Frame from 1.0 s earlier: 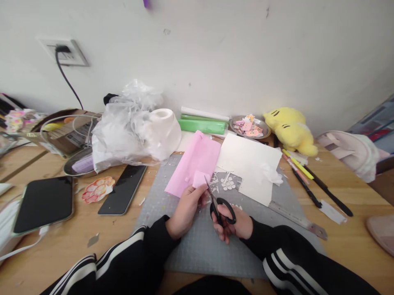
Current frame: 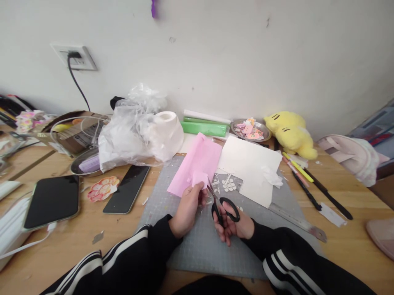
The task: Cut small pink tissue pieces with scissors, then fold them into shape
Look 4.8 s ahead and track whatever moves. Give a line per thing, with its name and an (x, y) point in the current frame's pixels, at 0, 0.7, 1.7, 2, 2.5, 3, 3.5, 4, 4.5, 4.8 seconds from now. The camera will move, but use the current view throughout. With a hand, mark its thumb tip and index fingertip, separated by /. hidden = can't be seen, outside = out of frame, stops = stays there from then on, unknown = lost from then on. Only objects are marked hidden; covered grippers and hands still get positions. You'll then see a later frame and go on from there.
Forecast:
right hand: (223, 200)/(215, 220) (215, 200)/(215, 220) (219, 201)/(215, 220) (217, 201)/(214, 221) (213, 202)/(213, 220) (216, 203)/(214, 220) (219, 199)/(215, 221) (216, 199)/(214, 220) (215, 199)/(214, 220) (213, 203)/(214, 221)

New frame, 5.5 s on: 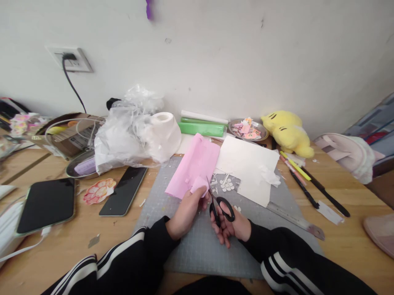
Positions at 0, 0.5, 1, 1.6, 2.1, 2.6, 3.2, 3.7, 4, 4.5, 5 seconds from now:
right hand: (216, 197)/(212, 218) (213, 202)/(212, 220) (212, 205)/(212, 221) (216, 199)/(212, 220) (213, 201)/(212, 220) (211, 201)/(211, 221) (211, 207)/(212, 221) (214, 201)/(211, 221) (212, 201)/(210, 221) (213, 204)/(211, 219) (215, 200)/(210, 221)

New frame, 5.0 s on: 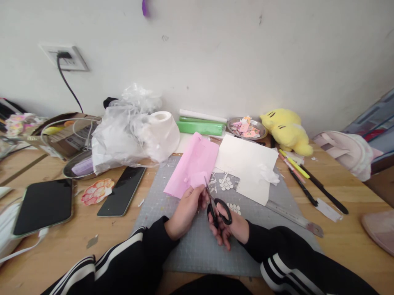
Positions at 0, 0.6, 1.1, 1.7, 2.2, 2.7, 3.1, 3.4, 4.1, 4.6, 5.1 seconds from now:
right hand: (214, 199)/(209, 220) (212, 201)/(208, 221) (210, 201)/(207, 221) (210, 207)/(209, 222) (214, 203)/(209, 220) (211, 206)/(208, 223) (210, 209)/(210, 222) (209, 212)/(210, 223) (214, 208)/(208, 222) (208, 212)/(210, 224) (215, 211)/(208, 224)

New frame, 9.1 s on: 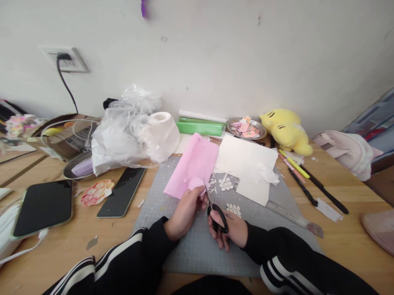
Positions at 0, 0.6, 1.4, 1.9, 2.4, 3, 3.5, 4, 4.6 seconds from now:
right hand: (210, 209)/(210, 223) (216, 206)/(208, 224) (214, 206)/(209, 223) (214, 206)/(209, 224) (212, 204)/(209, 221) (210, 202)/(209, 223) (214, 206)/(208, 223) (212, 205)/(209, 223) (216, 203)/(208, 224)

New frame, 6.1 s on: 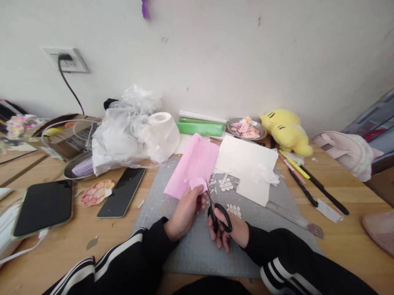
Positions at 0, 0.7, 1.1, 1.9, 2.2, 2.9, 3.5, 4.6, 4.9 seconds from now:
black-handled scissors: (214, 207) (213, 208) (216, 207) (230, 177) stops
small pink tissue piece: (198, 183) (196, 183) (198, 182) (202, 186) (211, 194) (218, 208) stops
white petal-pattern paper template: (233, 210) (233, 210) (233, 210) (232, 211) (233, 210) (225, 207) (222, 202) (217, 205) (217, 205)
left hand: (204, 185)/(206, 197) (203, 185)/(205, 196) (203, 185)/(206, 196) (208, 188)/(212, 193) (217, 197)/(220, 207) (225, 220)/(225, 229) (219, 201)/(217, 215) (223, 211)/(221, 209) (222, 212)/(221, 208)
right hand: (211, 206)/(209, 224) (209, 210)/(210, 224) (215, 204)/(209, 225) (229, 216)/(230, 202) (223, 219)/(227, 215) (214, 212)/(222, 206) (216, 208)/(223, 201) (218, 203)/(219, 195) (217, 205)/(222, 203)

